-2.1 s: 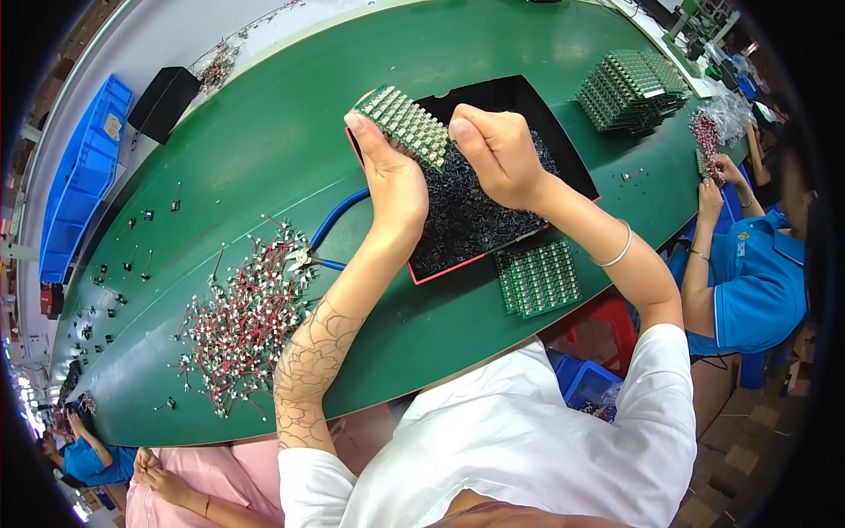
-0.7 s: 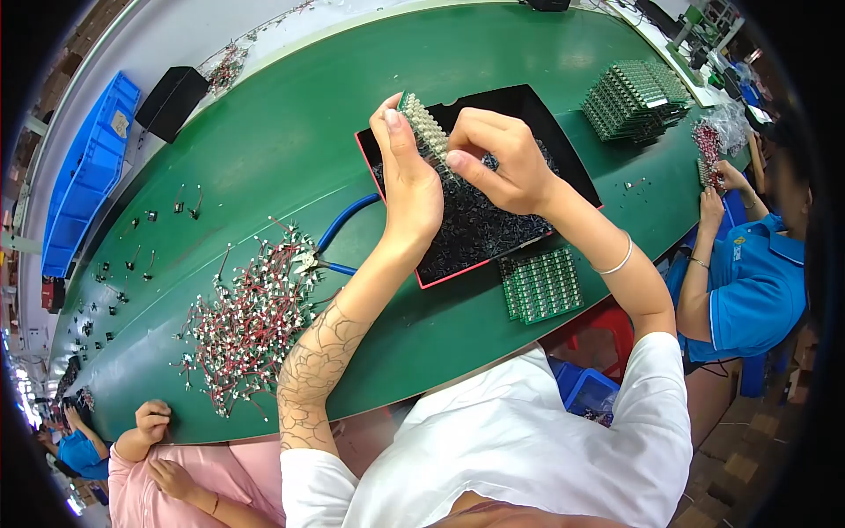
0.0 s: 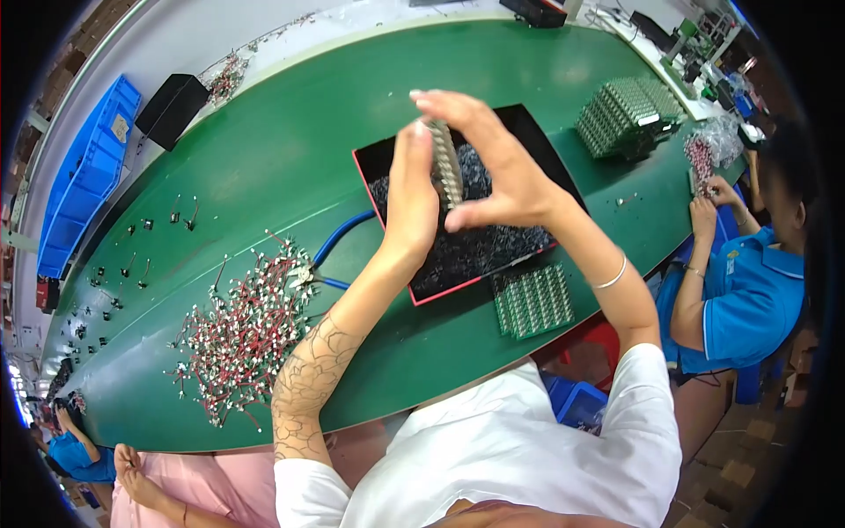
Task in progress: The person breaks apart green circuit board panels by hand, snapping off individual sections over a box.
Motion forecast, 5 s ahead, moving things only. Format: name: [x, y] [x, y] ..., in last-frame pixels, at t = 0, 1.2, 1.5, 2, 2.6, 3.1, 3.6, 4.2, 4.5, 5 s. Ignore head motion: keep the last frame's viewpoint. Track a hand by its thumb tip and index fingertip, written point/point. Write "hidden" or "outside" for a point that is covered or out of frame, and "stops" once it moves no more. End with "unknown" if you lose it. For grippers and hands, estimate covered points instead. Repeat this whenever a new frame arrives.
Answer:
green circuit board panel: [445, 165] [478, 168] [485, 162] [496, 158] [497, 159] [500, 161] [480, 193] [470, 181] [480, 178] [483, 162]
left hand: [408, 130]/[431, 124] [474, 164]/[469, 178] [481, 170]/[474, 179] [480, 171]/[475, 182] [481, 171]/[473, 186] [482, 173]/[475, 186] [477, 162]/[472, 174] [462, 160]/[461, 166] [472, 166]/[471, 172] [489, 177]/[485, 185]
right hand: [441, 193]/[431, 113] [467, 206]/[472, 121] [472, 200]/[479, 119] [479, 191]/[495, 113] [476, 196]/[493, 119] [482, 193]/[497, 117] [471, 221]/[465, 143] [465, 241]/[453, 136] [474, 241]/[458, 138] [475, 212]/[489, 104]

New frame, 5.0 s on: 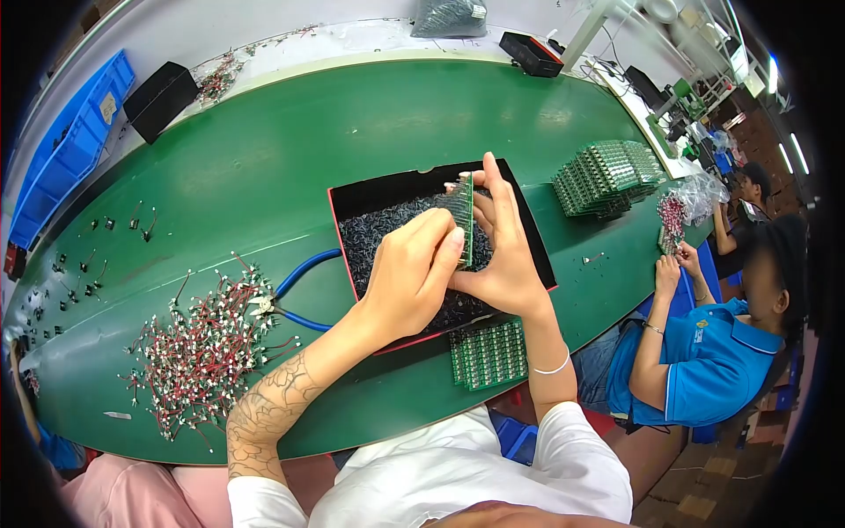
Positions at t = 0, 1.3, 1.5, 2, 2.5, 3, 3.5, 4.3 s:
green circuit board panel: [457, 222] [469, 222] [462, 225] [454, 232] [447, 240] [441, 251] [456, 231] [461, 229]
left hand: [462, 240]/[456, 246] [459, 233]/[448, 245] [456, 228]/[446, 243] [452, 225]/[442, 242] [443, 219]/[436, 239] [435, 220]/[432, 238] [450, 221]/[446, 238] [453, 224]/[443, 243]
right hand: [441, 268]/[473, 163] [463, 245]/[479, 175] [461, 250]/[464, 186] [460, 257]/[454, 199] [452, 263]/[436, 210] [436, 288]/[433, 203] [434, 289]/[455, 195] [457, 258]/[477, 190]

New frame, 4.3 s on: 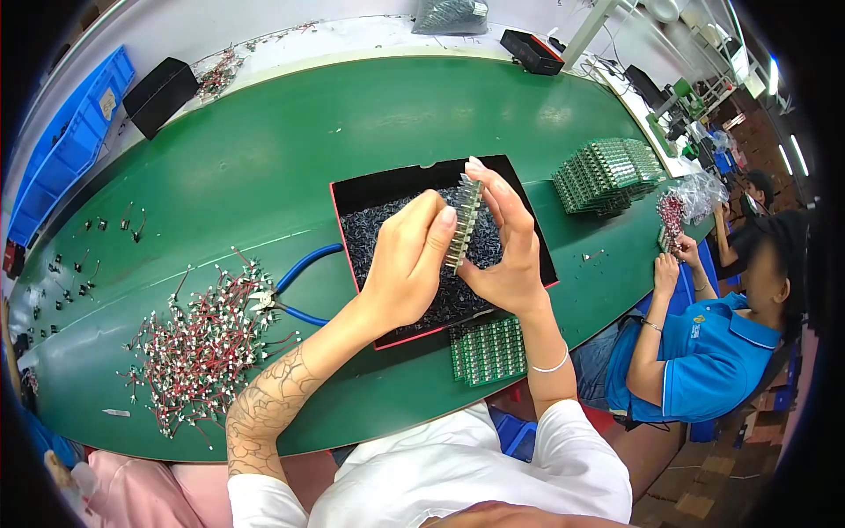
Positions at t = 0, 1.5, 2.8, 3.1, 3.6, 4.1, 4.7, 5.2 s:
green circuit board panel: [463, 223] [448, 238] [474, 255] [476, 251] [481, 244] [488, 237] [496, 235] [504, 231]
left hand: [455, 217]/[445, 237] [443, 212]/[442, 232] [444, 212]/[436, 218] [440, 209]/[430, 223] [445, 219]/[435, 229] [448, 220]/[437, 230] [450, 221]/[440, 237] [452, 225]/[442, 240]
right hand: [458, 252]/[480, 184] [451, 256]/[474, 199] [495, 270]/[472, 169] [498, 263]/[475, 165] [500, 259]/[484, 159] [505, 247]/[497, 155] [531, 240]/[506, 154] [533, 234]/[519, 153]

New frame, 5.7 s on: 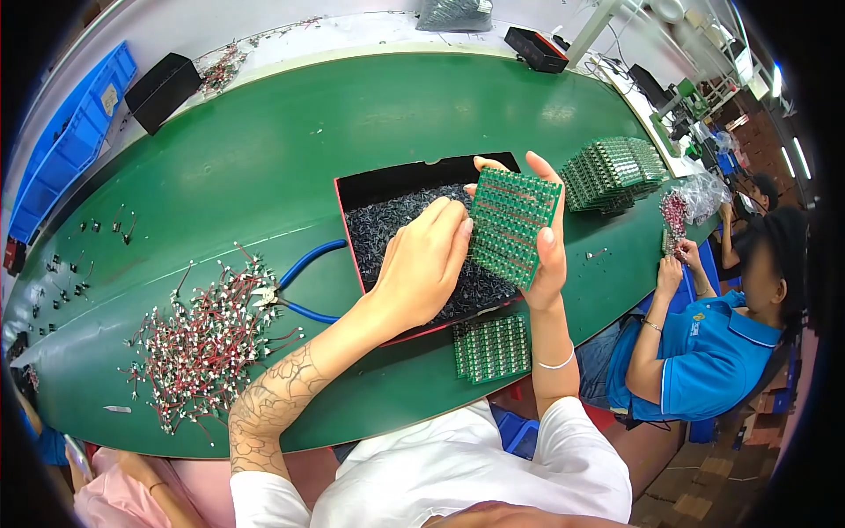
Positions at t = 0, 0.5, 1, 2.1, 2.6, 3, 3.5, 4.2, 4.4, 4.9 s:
green circuit board panel: [512, 226] [522, 221] [520, 218] [508, 223] [498, 229] [508, 233] [487, 224] [474, 213] [472, 216] [479, 229]
left hand: [464, 228]/[456, 234] [466, 237]/[458, 241] [461, 234]/[459, 233] [483, 245]/[484, 239] [486, 264]/[492, 258] [484, 259]/[489, 253] [487, 259]/[492, 253] [473, 241]/[471, 234] [475, 242]/[472, 235] [465, 238]/[462, 234]
right hand: [541, 229]/[525, 151] [551, 219]/[539, 149] [560, 210]/[535, 150] [544, 189]/[491, 178] [520, 197]/[473, 195] [526, 196]/[478, 193] [512, 202]/[462, 193] [467, 293]/[465, 183] [460, 291]/[463, 186] [472, 291]/[461, 188]

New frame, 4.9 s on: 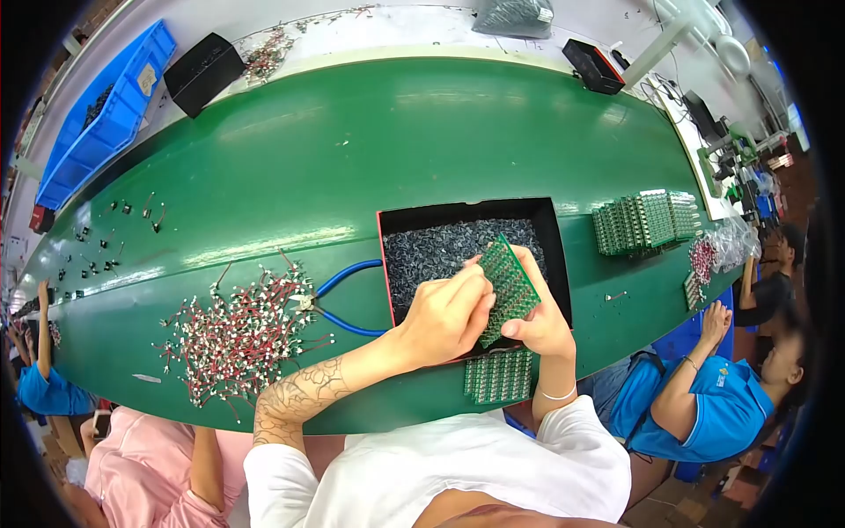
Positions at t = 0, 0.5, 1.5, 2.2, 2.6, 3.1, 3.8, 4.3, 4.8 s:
right hand: [487, 344]/[496, 242] [477, 346]/[497, 242] [484, 348]/[499, 241] [497, 345]/[497, 244] [511, 342]/[499, 244] [501, 351]/[507, 237] [519, 348]/[508, 235] [510, 343]/[509, 237] [514, 342]/[508, 240]

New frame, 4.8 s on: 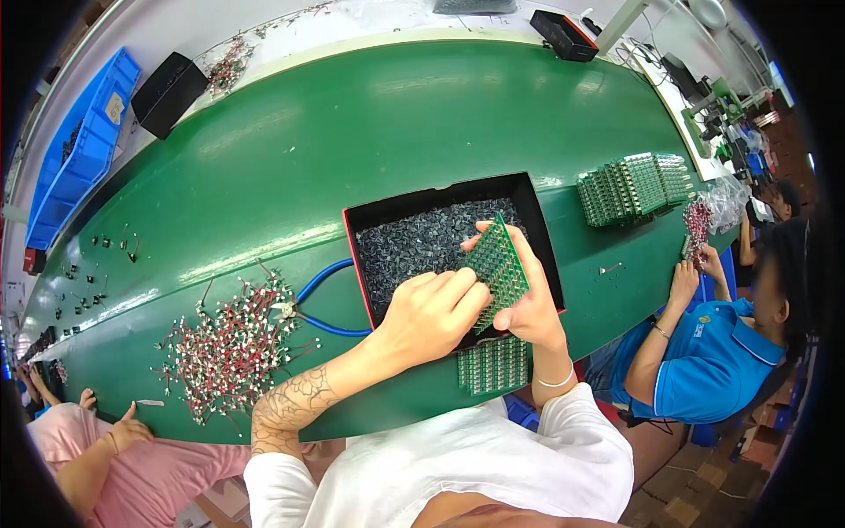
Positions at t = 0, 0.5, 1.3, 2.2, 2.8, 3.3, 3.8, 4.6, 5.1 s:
green circuit board panel: [495, 273] [504, 274] [496, 282] [506, 269] [511, 270] [507, 271] [512, 271] [508, 274] [515, 272]
right hand: [492, 334]/[481, 222] [511, 326]/[480, 222] [493, 329]/[469, 232] [509, 289]/[485, 221] [516, 283]/[485, 227] [504, 286]/[479, 226] [514, 286]/[483, 227] [509, 288]/[478, 228] [526, 282]/[482, 226]

